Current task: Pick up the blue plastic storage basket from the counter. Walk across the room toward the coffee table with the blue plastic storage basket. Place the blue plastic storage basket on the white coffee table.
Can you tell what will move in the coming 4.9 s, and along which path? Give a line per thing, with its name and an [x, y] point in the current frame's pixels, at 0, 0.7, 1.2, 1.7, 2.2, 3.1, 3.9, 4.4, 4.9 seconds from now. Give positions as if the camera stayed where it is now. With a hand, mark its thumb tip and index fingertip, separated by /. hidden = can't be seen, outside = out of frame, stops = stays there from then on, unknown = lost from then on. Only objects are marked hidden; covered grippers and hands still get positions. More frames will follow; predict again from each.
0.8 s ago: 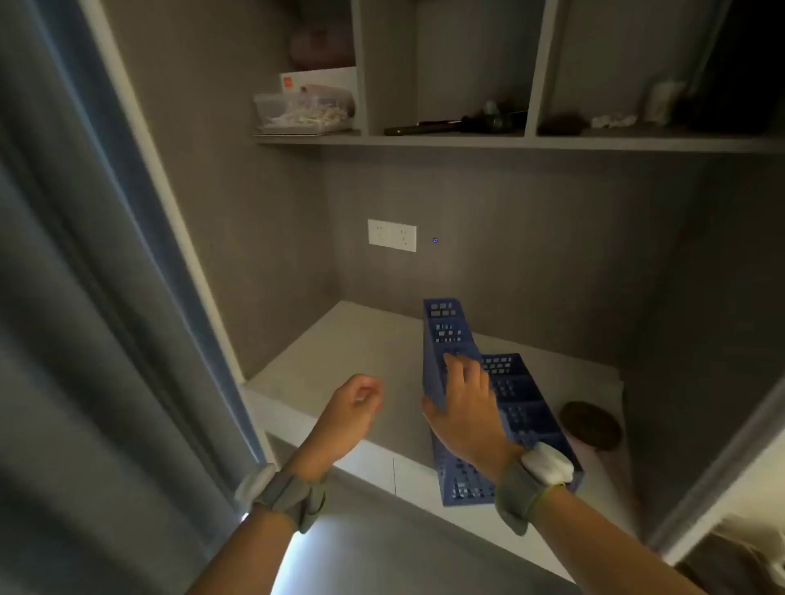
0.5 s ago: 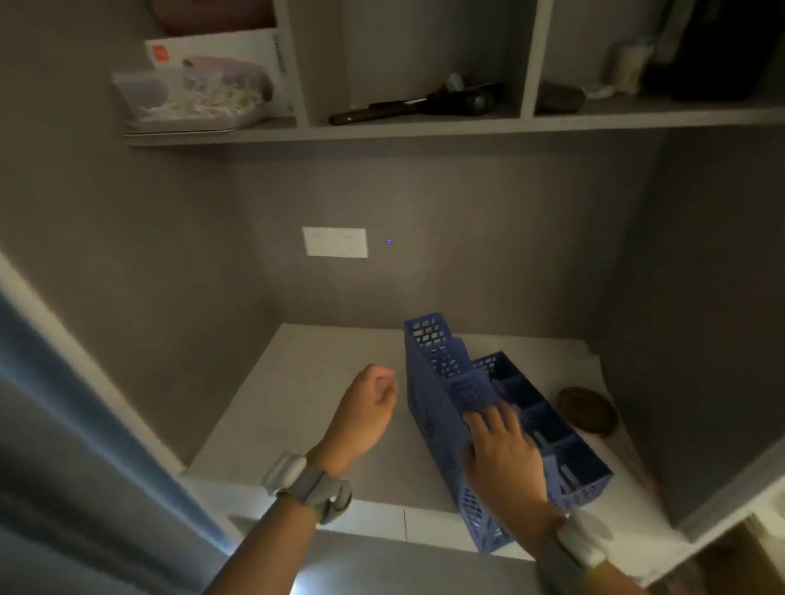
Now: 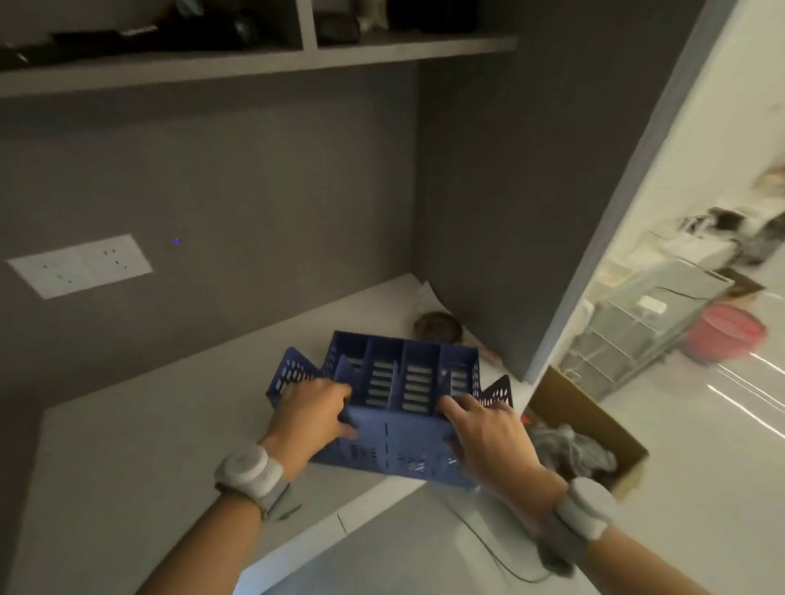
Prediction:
blue plastic storage basket: [392, 409] [666, 558] outside outside outside outside outside outside outside
left hand: [354, 428]/[341, 410] [634, 561]/[610, 520] outside outside outside outside outside outside outside
right hand: [454, 454]/[449, 417] outside outside outside outside unknown

